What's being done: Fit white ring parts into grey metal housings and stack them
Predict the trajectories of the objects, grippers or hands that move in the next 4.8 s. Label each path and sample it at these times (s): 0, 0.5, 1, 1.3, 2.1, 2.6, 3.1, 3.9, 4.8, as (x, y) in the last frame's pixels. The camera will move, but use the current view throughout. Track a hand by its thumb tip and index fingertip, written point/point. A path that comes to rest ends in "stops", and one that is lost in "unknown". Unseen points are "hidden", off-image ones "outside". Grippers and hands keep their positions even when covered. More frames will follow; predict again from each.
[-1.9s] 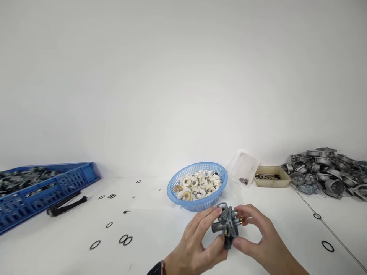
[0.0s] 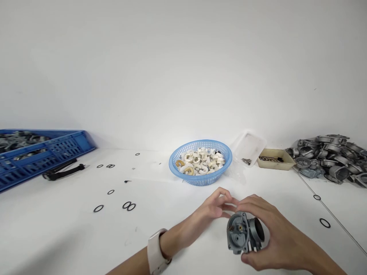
grey metal housing: (244, 233) (234, 222) (241, 223) (243, 223) (240, 224) stops
white plastic ring part: hidden hidden hidden hidden (219, 160) (237, 204) (230, 209) (235, 218) (236, 220)
left hand: (224, 215)/(230, 202) (229, 253)/(230, 213) (230, 250)/(230, 217) (231, 247)/(230, 215) (237, 232)/(232, 206) (232, 213)/(231, 193) (228, 219)/(230, 203) (240, 231)/(235, 215) (245, 241)/(239, 213)
right hand: (247, 253)/(234, 222) (235, 246)/(227, 215) (245, 234)/(236, 198) (223, 166)/(222, 163) (219, 158)/(220, 154) (238, 201)/(234, 195) (251, 185)/(249, 181) (262, 170)/(260, 167) (245, 161)/(246, 157)

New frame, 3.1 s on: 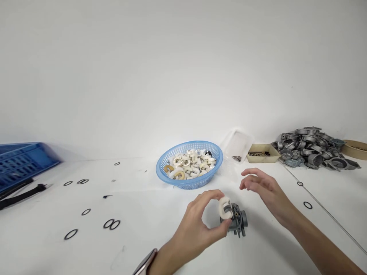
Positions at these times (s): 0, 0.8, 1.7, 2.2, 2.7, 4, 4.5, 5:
white plastic ring part: (225, 208) (231, 216) stops
small metal pin: hidden hidden hidden hidden (240, 196) (235, 204) (234, 204) (235, 207)
left hand: (224, 218)/(225, 202) (236, 227)/(230, 213) (242, 236)/(234, 210) (242, 236)/(234, 210) (239, 231)/(233, 211) (236, 224)/(232, 214) stops
right hand: (243, 181)/(241, 178) (252, 165)/(250, 163) (235, 158)/(237, 154) (235, 153)/(237, 151) (236, 191)/(241, 195) (234, 202)/(238, 207) (234, 203)/(235, 208) (237, 201)/(238, 212)

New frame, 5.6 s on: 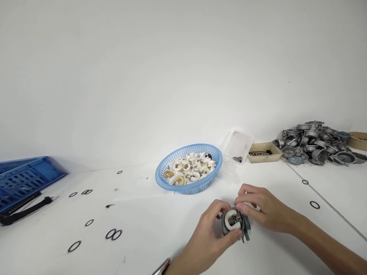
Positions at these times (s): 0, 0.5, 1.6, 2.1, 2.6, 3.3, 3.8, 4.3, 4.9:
grey metal housing: (236, 224) (237, 224) (236, 223) (235, 224) (236, 224) (310, 159) (308, 164) (309, 168) (309, 168)
white plastic ring part: (232, 220) (233, 221) (232, 220) (232, 221) (233, 221) hidden hidden (307, 163) (307, 163)
left hand: (239, 228)/(234, 218) (238, 229)/(234, 218) (238, 230)/(233, 217) (236, 232)/(232, 214) (222, 205)/(223, 209) (225, 211)/(226, 215) (226, 212)/(226, 215) (227, 229)/(224, 238) (228, 234)/(224, 239)
right hand: (238, 204)/(236, 214) (239, 205)/(231, 204) (246, 225)/(226, 209) (251, 229)/(231, 213) (241, 240)/(221, 213) (300, 160)/(305, 150) (301, 162)/(308, 152) (247, 199)/(264, 205) (246, 220)/(259, 222)

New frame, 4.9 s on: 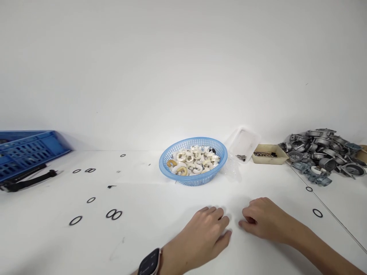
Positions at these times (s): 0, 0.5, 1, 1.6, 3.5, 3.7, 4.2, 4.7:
grey metal housing: hidden hidden hidden (78, 173) (144, 153) (192, 182) (242, 226) (241, 213)
left hand: (226, 230)/(222, 234) (229, 228)/(223, 234) (231, 229)/(223, 234) (187, 168)/(180, 180) (149, 152)/(144, 137) (192, 175)/(189, 156) (235, 217)/(236, 191) (236, 232)/(230, 199)
right hand: (245, 219)/(258, 223) (242, 215)/(257, 224) (240, 215)/(257, 226) (240, 211)/(254, 223) unknown

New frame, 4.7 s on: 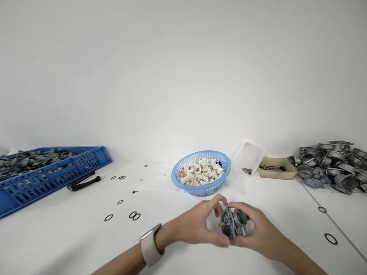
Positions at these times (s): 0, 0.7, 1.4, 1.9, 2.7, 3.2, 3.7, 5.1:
grey metal housing: (233, 223) (218, 232) (219, 246) (221, 236) (218, 232) (222, 232) (224, 234) (225, 233)
cream plastic ring part: hidden hidden hidden hidden (227, 209) (216, 218) (220, 218) (222, 227)
left hand: (230, 242)/(228, 210) (221, 258)/(224, 217) outside/(230, 229) (234, 264)/(230, 227) (224, 255)/(225, 220) (222, 247)/(226, 219) (219, 219)/(222, 220) (224, 233)/(228, 223)
right hand: (231, 243)/(224, 212) (232, 244)/(231, 230) (224, 175)/(225, 176) (208, 176)/(210, 172) (226, 205)/(237, 211) (219, 211)/(232, 217) (232, 194)/(237, 201) (256, 174)/(257, 175)

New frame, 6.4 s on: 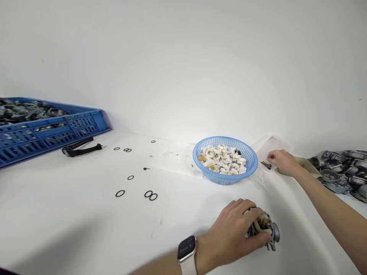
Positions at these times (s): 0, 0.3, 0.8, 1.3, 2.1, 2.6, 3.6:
small metal pin: hidden (272, 180) (268, 214) (268, 216) (269, 215) (268, 215) hidden
left hand: (271, 238)/(265, 219) (269, 236)/(266, 218) (265, 230)/(268, 217) (262, 231)/(265, 217) (262, 231)/(264, 217) (262, 232)/(264, 217) (265, 232)/(267, 219)
right hand: (270, 159)/(270, 163) (271, 177)/(271, 178) (268, 212)/(266, 212) (267, 212)/(267, 212) (267, 210)/(268, 212) (267, 211)/(267, 212) (273, 226)/(265, 215)

